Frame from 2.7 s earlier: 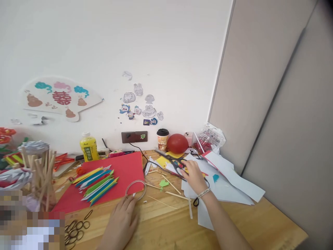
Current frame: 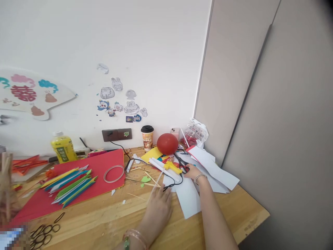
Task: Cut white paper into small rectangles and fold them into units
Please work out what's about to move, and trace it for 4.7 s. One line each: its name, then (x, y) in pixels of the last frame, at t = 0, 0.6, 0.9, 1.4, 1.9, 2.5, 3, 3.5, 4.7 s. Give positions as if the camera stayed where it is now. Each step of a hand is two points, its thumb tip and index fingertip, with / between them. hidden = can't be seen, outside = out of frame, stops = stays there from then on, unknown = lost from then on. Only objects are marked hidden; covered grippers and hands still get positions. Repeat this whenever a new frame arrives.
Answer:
thin wooden stick: (152, 179) (152, 179) (152, 179) (152, 179) hidden hidden hidden hidden (150, 173)
left hand: (173, 205)/(173, 193) (163, 182)/(169, 174) (167, 186)/(171, 177) (184, 208)/(179, 190) (167, 189)/(168, 185) (163, 185)/(164, 184) (160, 178)/(162, 173) (162, 186)/(166, 181) (162, 168)/(162, 168)

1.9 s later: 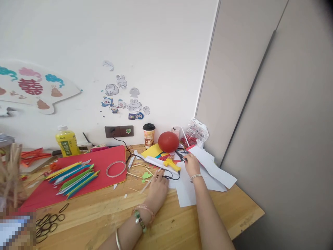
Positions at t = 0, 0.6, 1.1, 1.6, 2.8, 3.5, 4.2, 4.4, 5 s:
thin wooden stick: hidden hidden hidden hidden (152, 169) (143, 163) (131, 155) (135, 146) (151, 167)
left hand: (167, 186)/(168, 182) (164, 182)/(164, 181) (160, 175)/(162, 171) (162, 183)/(166, 178) (162, 165)/(163, 165) unknown
right hand: (181, 163)/(181, 159) (180, 188)/(172, 179) (183, 173)/(178, 170) (173, 188)/(170, 178) (178, 176)/(176, 179) (178, 176)/(177, 181) (176, 181)/(175, 182) (174, 186)/(173, 179) (173, 185)/(174, 184)

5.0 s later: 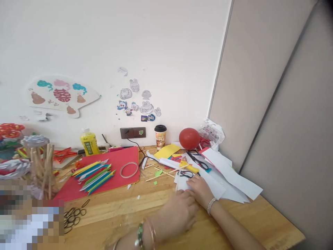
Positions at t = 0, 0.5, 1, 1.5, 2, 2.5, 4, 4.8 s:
yellow glue gun: (190, 168) (185, 166) (182, 164) (197, 146) (190, 99) (141, 149) (151, 151) (151, 151)
left hand: (188, 206)/(190, 204) (162, 183)/(167, 182) unknown
right hand: (186, 189)/(187, 188) (192, 179)/(191, 172) (186, 169)/(185, 166) (198, 150)/(194, 150) (181, 109)/(181, 104) (143, 149)/(144, 145) (199, 180)/(191, 173) (190, 192)/(189, 183)

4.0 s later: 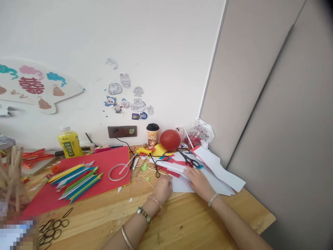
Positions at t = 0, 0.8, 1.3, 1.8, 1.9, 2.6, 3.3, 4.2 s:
large white paper sheet: (200, 185) (200, 185) (200, 185) (200, 185) (200, 185) (203, 183) (197, 185) (194, 188)
left hand: (176, 180)/(175, 177) (172, 173)/(171, 171) (174, 181)/(172, 180) (178, 181)/(176, 179) (177, 180)/(176, 179) (180, 180)/(181, 180) (178, 183)/(181, 183) (179, 197)/(177, 198)
right hand: (192, 178)/(184, 172) (183, 190)/(182, 182) (184, 184)/(183, 181) (184, 183)/(182, 182) (184, 183)/(182, 181) (187, 179)/(183, 176) (192, 184)/(185, 181) (197, 180)/(185, 174)

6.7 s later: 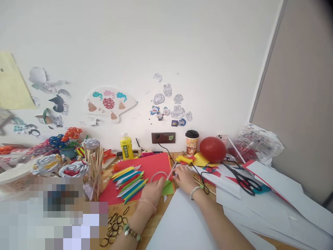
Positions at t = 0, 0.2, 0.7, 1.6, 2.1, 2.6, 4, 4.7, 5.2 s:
thin tape ring: (159, 180) (159, 179) (156, 176) (154, 173) (149, 174) (148, 174) (156, 176) (153, 173) (154, 176)
green paper sheet: (168, 188) (168, 188) (168, 188) (166, 171) (164, 169) (163, 173) (169, 168) (168, 189) (167, 192)
left hand: (160, 185)/(162, 182) (161, 185)/(165, 180) (157, 183)/(158, 184) (155, 181)/(158, 176) (159, 180)/(159, 185) (158, 180)/(154, 188) (165, 193)/(155, 170) (160, 188)/(155, 175) (159, 186)/(156, 177)
right hand: (175, 176)/(173, 173) (171, 174)/(170, 176) (169, 172)/(167, 171) (163, 178)/(161, 169) (161, 179)/(158, 173) (167, 178)/(162, 172) (165, 179)/(164, 183) (167, 170)/(164, 175) (166, 172)/(166, 173)

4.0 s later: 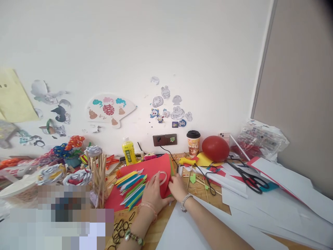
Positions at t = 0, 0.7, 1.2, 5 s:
large white paper sheet: (193, 228) (193, 228) (193, 228) outside
green paper sheet: (172, 170) (172, 191) (172, 194) (175, 195)
left hand: (169, 196)/(159, 172) (165, 190)/(159, 178) (164, 188)/(160, 180) outside
right hand: (169, 181)/(168, 186) (170, 172)/(168, 178) (170, 174)/(169, 175) outside

